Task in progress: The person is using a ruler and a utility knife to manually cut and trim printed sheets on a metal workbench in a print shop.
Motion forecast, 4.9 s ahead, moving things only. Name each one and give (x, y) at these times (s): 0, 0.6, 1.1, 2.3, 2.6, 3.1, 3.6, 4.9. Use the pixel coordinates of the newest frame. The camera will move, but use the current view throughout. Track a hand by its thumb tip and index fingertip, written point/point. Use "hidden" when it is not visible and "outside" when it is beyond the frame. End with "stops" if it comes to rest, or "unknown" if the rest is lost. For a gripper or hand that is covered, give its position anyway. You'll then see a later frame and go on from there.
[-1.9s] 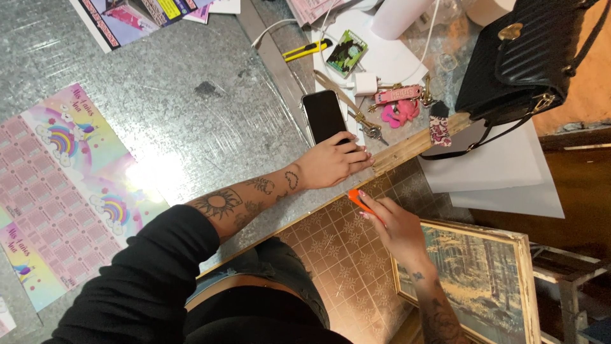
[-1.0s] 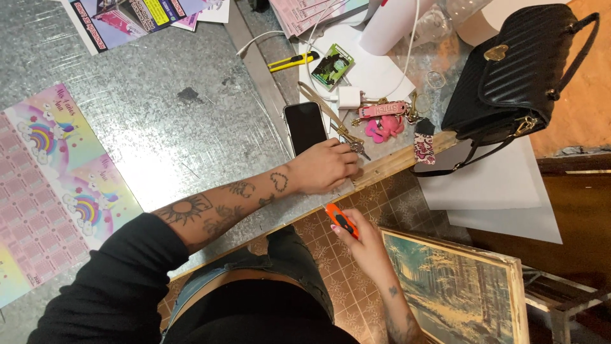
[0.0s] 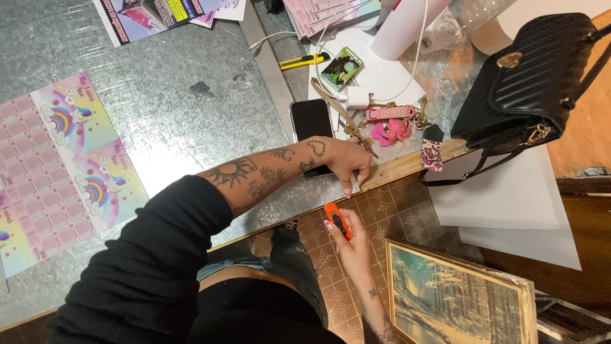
orange utility knife: (338, 221) (337, 224) (342, 238) (342, 216) (344, 216) (352, 226) hidden (373, 227)
left hand: (346, 198)/(355, 187) (345, 204)/(364, 185) (354, 163)/(359, 160) (344, 175)/(367, 171) (352, 184)/(381, 183) (367, 195)/(407, 182) (382, 239)/(401, 219) (390, 220)/(413, 196)
right hand: (329, 223)/(333, 213) (326, 226)/(330, 214) (337, 221)/(329, 230) (338, 216)/(343, 235) (334, 215)/(337, 230) (337, 222)/(339, 231) (357, 222)/(359, 237) (369, 227)/(362, 234)

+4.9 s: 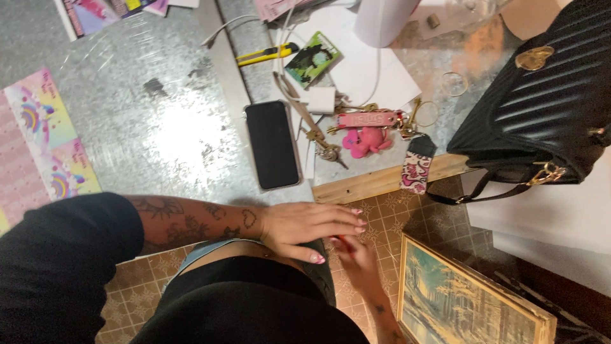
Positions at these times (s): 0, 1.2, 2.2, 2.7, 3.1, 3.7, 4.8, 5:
orange utility knife: (342, 244) (275, 237) outside outside outside outside outside outside
left hand: (321, 260)/(360, 232) (49, 207)/(90, 191) outside outside outside outside outside outside
right hand: (336, 244)/(331, 248) (278, 238)/(284, 208) outside outside outside outside (15, 280)/(28, 284) (13, 282)/(26, 286)

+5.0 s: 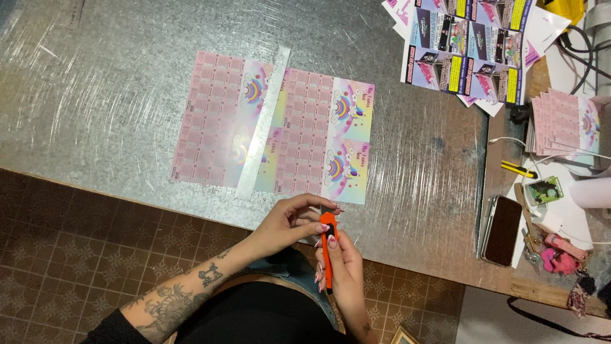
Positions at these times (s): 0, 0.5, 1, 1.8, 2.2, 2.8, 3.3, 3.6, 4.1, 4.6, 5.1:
orange utility knife: (328, 247) (320, 240) (314, 232) (306, 230) (309, 227) (326, 234) (255, 241) stops
left hand: (325, 229)/(334, 208) (315, 220)/(324, 200) (309, 217)/(320, 198) (309, 213)/(312, 193) (311, 208)/(314, 189) (257, 148)/(275, 111) (266, 135)/(281, 94) (276, 128)/(289, 103) (264, 176)/(279, 159) (255, 197)/(279, 188) (253, 198)/(273, 182)
right hand: (330, 238)/(318, 243) (322, 231)/(312, 239) (321, 218)/(311, 238) (304, 224)/(292, 214) (306, 223)/(295, 213) (325, 226)/(314, 228) (243, 227)/(244, 203) (244, 229)/(248, 201) (240, 240)/(241, 207) stops

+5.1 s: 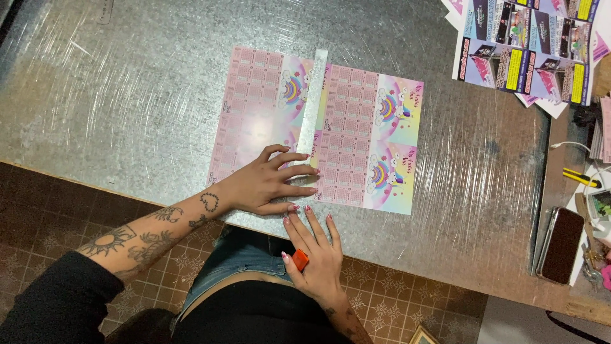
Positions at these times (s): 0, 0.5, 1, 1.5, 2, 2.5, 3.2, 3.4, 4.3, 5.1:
orange utility knife: (300, 260) (299, 263) (303, 262) (301, 259) (301, 258) (300, 259) (299, 261) (325, 260) (343, 86) (341, 84)
left hand: (296, 209)/(316, 191) (306, 154)/(319, 90) (312, 146)/(325, 90) (333, 106)/(334, 82) (316, 114)/(330, 97) (326, 111)/(330, 83) (311, 149)/(324, 84) (310, 151)/(324, 84) (320, 145)/(324, 88) (318, 144)/(324, 85)
right hand: (284, 253)/(284, 220) (286, 254)/(286, 222) (291, 247)/(291, 221) (289, 248)/(291, 218) (289, 248)/(291, 219) (287, 251)/(289, 219) (289, 250)/(292, 219) (308, 249)/(305, 223) (343, 104)/(346, 76) (339, 99)/(343, 75)

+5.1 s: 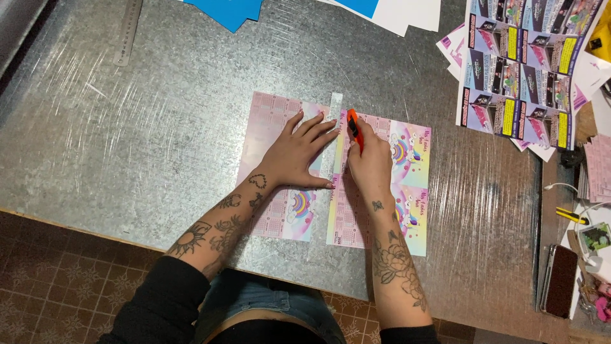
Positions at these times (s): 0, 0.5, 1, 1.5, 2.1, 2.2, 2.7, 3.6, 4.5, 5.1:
shiny metal strip ruler: (327, 169) (329, 170) (332, 174) (332, 175) (332, 174) (332, 174) (332, 174) (334, 178) stops
left hand: (336, 189)/(340, 132) (336, 191)/(342, 131) (337, 205)/(341, 133) (327, 209)/(341, 131) (325, 209)/(342, 131) (326, 210)/(341, 131) (326, 211)/(341, 130) (326, 210)/(341, 131) (323, 201)/(342, 131) (330, 199)/(342, 132)
right hand: (354, 145)/(357, 122) (356, 141)/(361, 120) (357, 137)/(358, 116) (366, 136)/(360, 115) (367, 137)/(359, 117) (367, 137)/(359, 119) (366, 137)/(359, 115) (360, 140)/(365, 117) (354, 141)/(357, 119) (354, 148)/(358, 124)

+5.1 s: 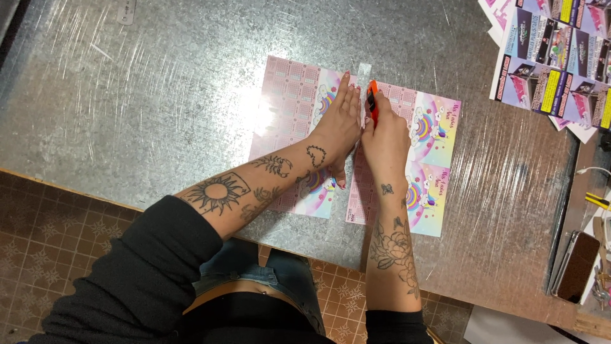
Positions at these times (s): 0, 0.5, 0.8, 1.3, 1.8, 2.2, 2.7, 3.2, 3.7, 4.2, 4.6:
orange utility knife: (372, 103) (370, 113) (368, 127) (362, 152) (356, 183) (350, 208) (347, 229) (344, 246) (388, 210) (381, 104) (377, 102)
left hand: (344, 177)/(361, 107) (363, 140)/(361, 105) (354, 140)/(362, 107) (344, 163)/(356, 112) (337, 184)/(355, 112) (340, 189)/(357, 111) (335, 189)/(355, 110) (337, 195)/(356, 111) (339, 195)/(360, 107) (341, 170)/(361, 105) (344, 147)/(361, 106)
right hand: (373, 125)/(379, 99) (370, 134)/(377, 108) (368, 149)/(374, 123) (360, 176)/(368, 147) (352, 207)/(363, 179) (348, 232)/(357, 204) (344, 260)/(352, 232) (338, 280)/(352, 251) (381, 228)/(396, 199) (377, 120)/(387, 94) (375, 118)/(382, 92)

